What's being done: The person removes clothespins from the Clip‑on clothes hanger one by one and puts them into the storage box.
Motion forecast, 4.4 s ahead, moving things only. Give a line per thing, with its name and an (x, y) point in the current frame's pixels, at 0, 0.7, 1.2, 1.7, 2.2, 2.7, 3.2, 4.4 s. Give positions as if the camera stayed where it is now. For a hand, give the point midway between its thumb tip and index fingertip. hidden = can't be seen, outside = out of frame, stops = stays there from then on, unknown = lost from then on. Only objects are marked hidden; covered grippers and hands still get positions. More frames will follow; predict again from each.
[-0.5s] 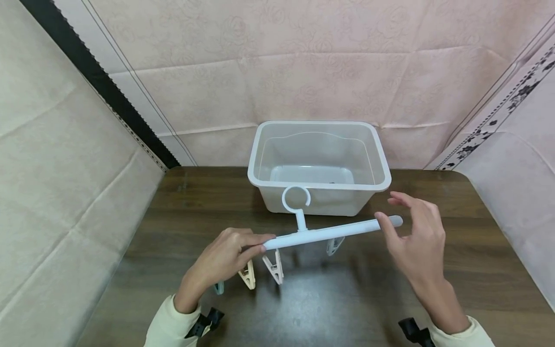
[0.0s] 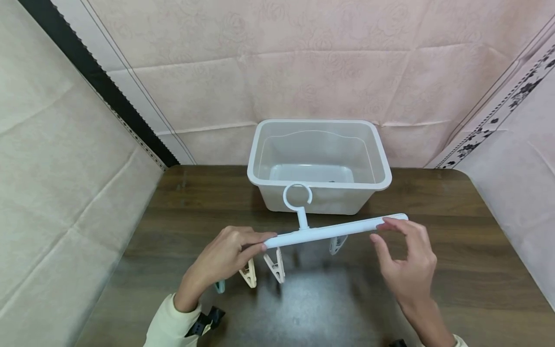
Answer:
gray-blue clothespin: (336, 245) (337, 243) (339, 242) (340, 242) (342, 245) (345, 245) (346, 244) (354, 239)
right hand: (378, 226) (352, 241) (341, 240) (337, 239) (333, 244) (335, 243) (336, 244) (349, 238)

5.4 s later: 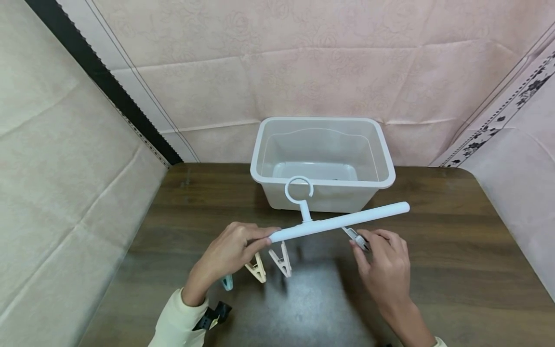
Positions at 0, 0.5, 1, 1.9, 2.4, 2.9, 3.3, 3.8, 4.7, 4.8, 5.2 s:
gray-blue clothespin: (360, 241) (363, 242) (370, 233) (376, 195) (373, 176) (365, 166) (362, 162) (358, 162) hidden hidden hidden
right hand: (354, 235) (360, 241) (366, 231) (373, 191) (370, 170) (363, 161) (358, 158) (355, 158) (356, 164) (355, 167) (350, 184)

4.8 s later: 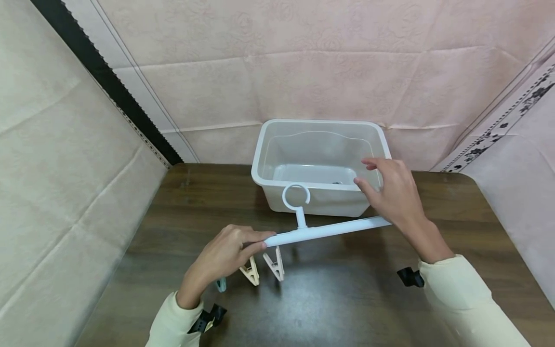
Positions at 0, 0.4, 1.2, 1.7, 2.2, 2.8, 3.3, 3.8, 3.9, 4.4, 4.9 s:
light blue clip-on clothes hanger: (303, 234) (305, 234) (310, 241) (310, 242) (311, 243) (312, 246) (314, 246) (320, 247) (321, 247) (330, 244) (341, 240)
teal clothespin: (220, 284) (222, 285) (221, 287) (220, 287) (221, 286) (221, 288) (224, 287) hidden hidden hidden (246, 253)
left hand: (269, 241) (270, 242) (273, 246) (273, 247) (274, 247) (275, 248) (278, 248) (282, 247) (283, 245) (277, 234) (262, 222)
right hand: (358, 171) (353, 188) (341, 226) (342, 233) (342, 238) (341, 245) (342, 247) (348, 248) (350, 248) (358, 245) (369, 244)

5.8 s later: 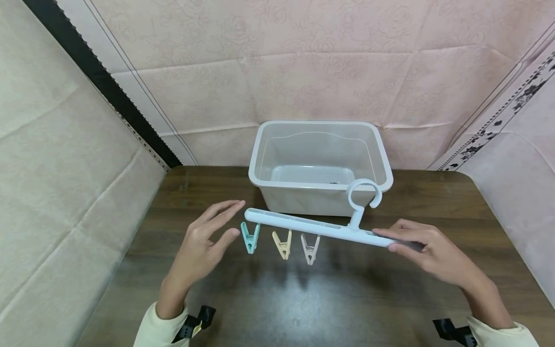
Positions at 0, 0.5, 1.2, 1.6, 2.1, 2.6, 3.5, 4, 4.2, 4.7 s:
left hand: (241, 216) (242, 217) (242, 227) (251, 232) (252, 229) (255, 233) stops

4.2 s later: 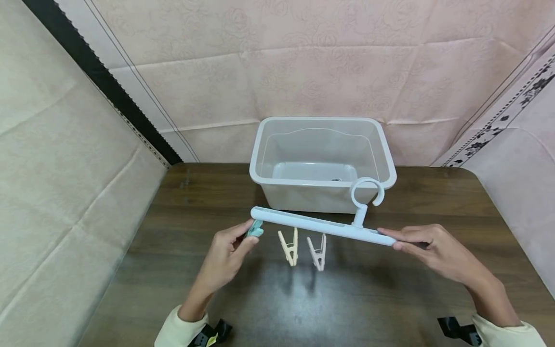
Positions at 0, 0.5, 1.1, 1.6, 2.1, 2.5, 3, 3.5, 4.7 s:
teal clothespin: (256, 229) (258, 229) (250, 232) (243, 229) (247, 207) (256, 184) (271, 163) (290, 154) hidden
left hand: (257, 229) (259, 231) (248, 236) (241, 232) (243, 212) (253, 191) (268, 169) (287, 160) (290, 159)

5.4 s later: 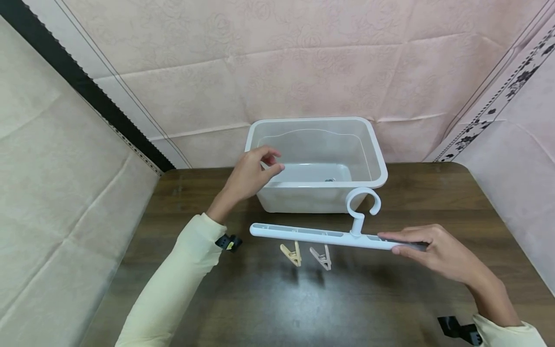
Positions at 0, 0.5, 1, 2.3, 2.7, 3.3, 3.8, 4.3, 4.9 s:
left hand: (280, 162) (282, 167) (272, 181) (278, 248) (275, 252) (270, 249) (279, 240) (282, 238) (287, 237)

